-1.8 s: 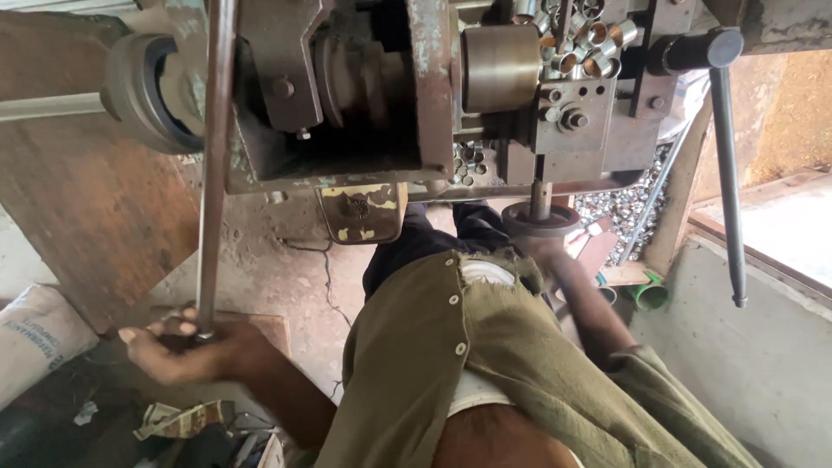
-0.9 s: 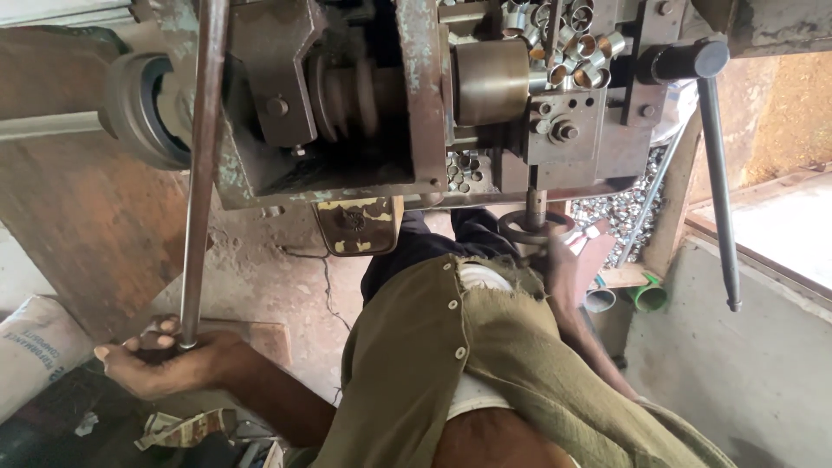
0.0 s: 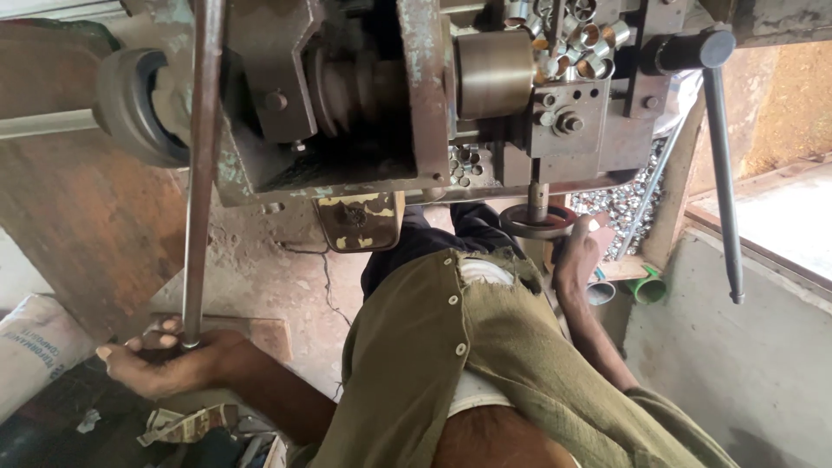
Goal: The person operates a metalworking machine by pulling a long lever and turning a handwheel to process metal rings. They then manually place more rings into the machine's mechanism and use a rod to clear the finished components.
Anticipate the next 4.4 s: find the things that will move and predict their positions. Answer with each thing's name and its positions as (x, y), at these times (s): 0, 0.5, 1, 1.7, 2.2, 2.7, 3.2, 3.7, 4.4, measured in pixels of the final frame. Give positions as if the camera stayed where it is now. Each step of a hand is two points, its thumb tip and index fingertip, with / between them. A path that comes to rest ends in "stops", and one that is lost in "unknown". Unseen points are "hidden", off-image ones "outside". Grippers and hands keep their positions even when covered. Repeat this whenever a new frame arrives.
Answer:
left hand: (163, 327)/(112, 356) (164, 321)/(118, 349) (152, 329)/(102, 357) (155, 325)/(106, 353) (159, 325)/(110, 353) (164, 320)/(117, 346) (183, 322)/(141, 353) (157, 317)/(108, 345) (157, 321)/(108, 345)
right hand: (584, 218)/(553, 234) (546, 248)/(536, 241) (508, 230)/(506, 221) (592, 219)/(555, 218) (602, 215)/(561, 236) (541, 231)/(536, 234) (527, 225)/(512, 216) (523, 224)/(525, 214) (596, 213)/(560, 235)

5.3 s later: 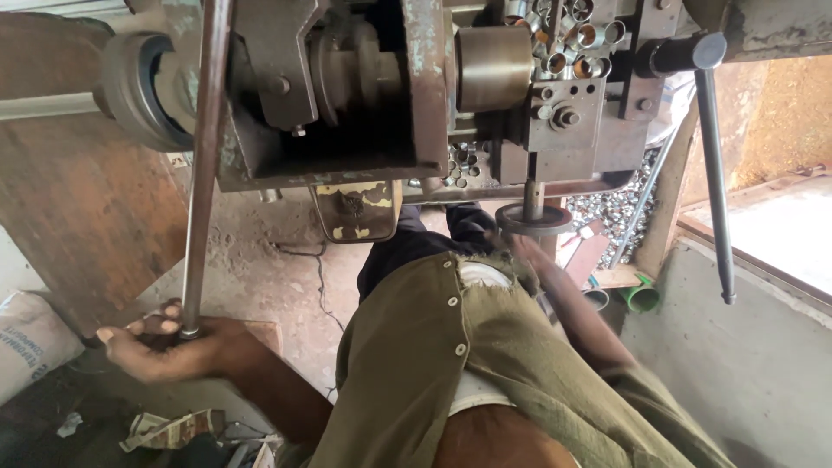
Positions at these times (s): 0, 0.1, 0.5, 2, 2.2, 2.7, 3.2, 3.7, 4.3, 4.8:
left hand: (161, 310)/(113, 337) (182, 317)/(136, 342) (152, 310)/(101, 337) (156, 305)/(107, 334) (157, 307)/(110, 334) (156, 310)/(112, 339) (152, 310)/(101, 334) (151, 311)/(104, 333) (157, 306)/(110, 332) (169, 314)/(132, 335)
right hand: (504, 236)/(502, 230) (511, 226)/(510, 220) (526, 241)/(527, 227) (523, 223)/(523, 219) (553, 238)/(544, 235) (498, 226)/(500, 226) (513, 234)/(508, 225) (593, 215)/(555, 225) (497, 223)/(504, 223) (513, 223)/(508, 214)

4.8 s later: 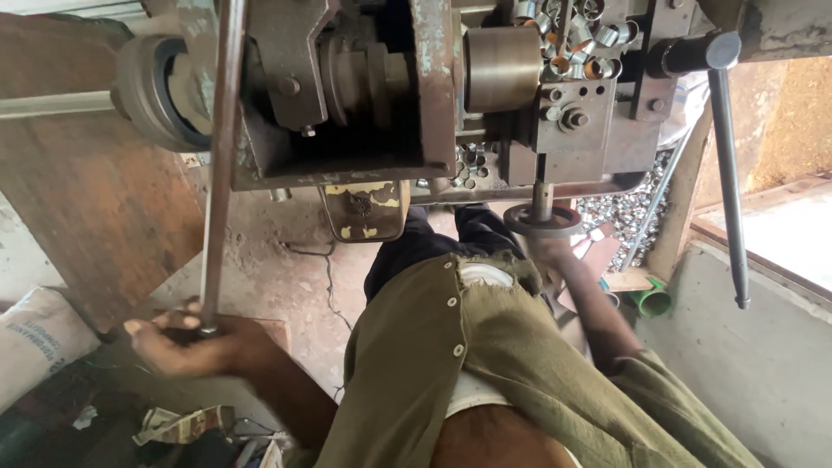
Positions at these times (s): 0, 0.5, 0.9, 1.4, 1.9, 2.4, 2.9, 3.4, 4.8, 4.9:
left hand: (179, 314)/(143, 334) (170, 306)/(121, 331) (161, 306)/(119, 333) (163, 309)/(121, 331) (174, 304)/(127, 327) (167, 297)/(125, 320) (170, 300)/(120, 324) (165, 302)/(112, 329) (177, 295)/(128, 321) (175, 298)/(127, 322)
right hand: (520, 226)/(515, 216) (554, 242)/(548, 229) (559, 226)/(535, 230) (599, 216)/(565, 237) (565, 220)/(543, 225) (538, 244)/(527, 238) (522, 235)/(516, 225) (544, 229)/(531, 226) (554, 243)/(543, 240) (520, 235)/(518, 224)

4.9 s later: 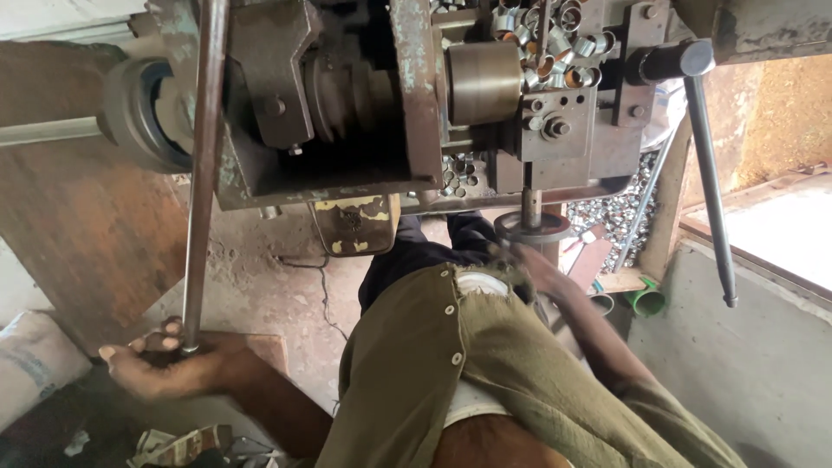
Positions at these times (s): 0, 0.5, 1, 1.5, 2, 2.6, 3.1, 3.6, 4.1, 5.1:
left hand: (163, 328)/(115, 354) (158, 331)/(104, 357) (147, 340)/(102, 363) (148, 338)/(101, 361) (154, 330)/(103, 358) (176, 338)/(142, 361) (148, 335)/(98, 362) (155, 331)/(105, 360) (160, 328)/(111, 358) (163, 332)/(114, 360)
right hand: (510, 246)/(507, 235) (518, 248)/(509, 238) (557, 231)/(534, 237) (585, 223)/(552, 237) (504, 235)/(500, 233) (513, 234)/(503, 224) (517, 234)/(518, 223) (582, 222)/(546, 225) (576, 225)/(552, 235) (500, 238)/(498, 229)

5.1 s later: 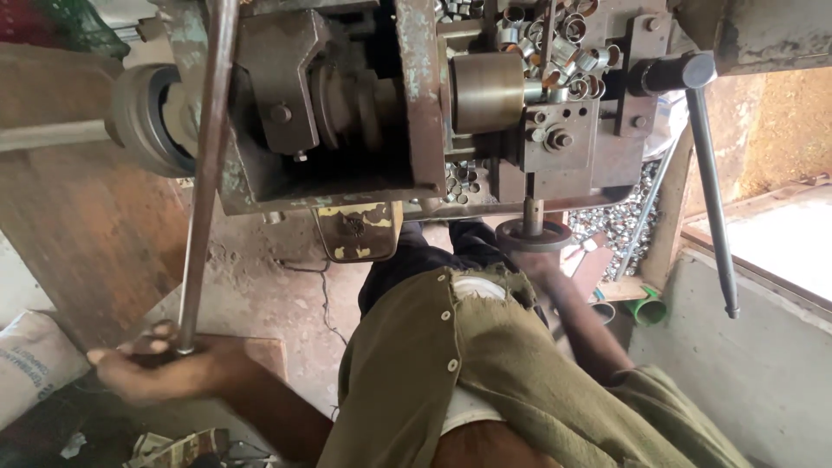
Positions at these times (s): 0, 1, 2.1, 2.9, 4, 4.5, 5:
right hand: (503, 244)/(500, 235) (587, 230)/(554, 246) (499, 257)/(497, 245) (499, 252)/(507, 239) (520, 240)/(511, 249) (507, 250)/(501, 240) (527, 252)/(525, 231)

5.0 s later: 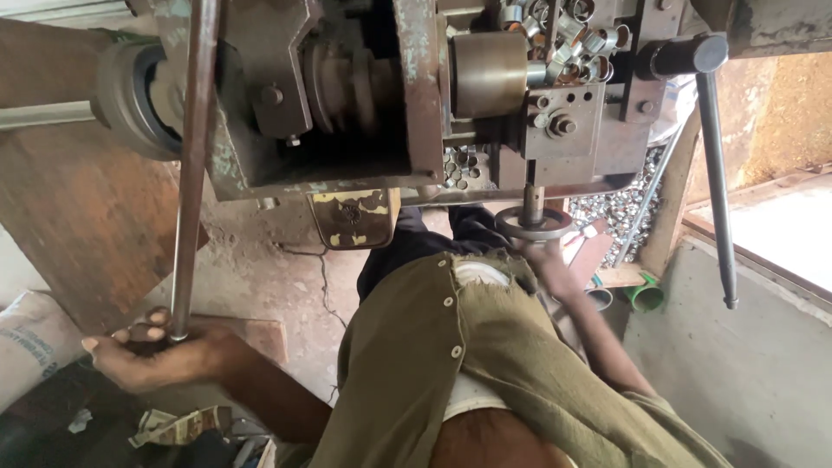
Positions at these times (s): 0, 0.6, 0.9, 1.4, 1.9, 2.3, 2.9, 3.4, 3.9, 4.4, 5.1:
long steel lever: (191, 170) (190, 172) (188, 172) (192, 173) (207, 175) (194, 169) (198, 171) (198, 170) (201, 170) (208, 170) (194, 169)
left hand: (154, 319)/(100, 346) (149, 322)/(98, 348) (150, 320)/(99, 348) (151, 321)/(102, 347) (176, 321)/(131, 347) (155, 313)/(102, 344) (154, 318)/(108, 347) (154, 319)/(105, 348) (160, 315)/(110, 344) (184, 321)/(137, 348) (154, 321)/(101, 345)
right hand: (528, 241)/(527, 220) (584, 219)/(548, 216) (593, 217)/(556, 227) (498, 226)/(504, 226) (511, 234)/(511, 221) (530, 236)/(529, 218) (590, 217)/(555, 221) (599, 212)/(562, 242) (530, 226)/(529, 224) (505, 225)/(511, 220) (525, 233)/(514, 230)

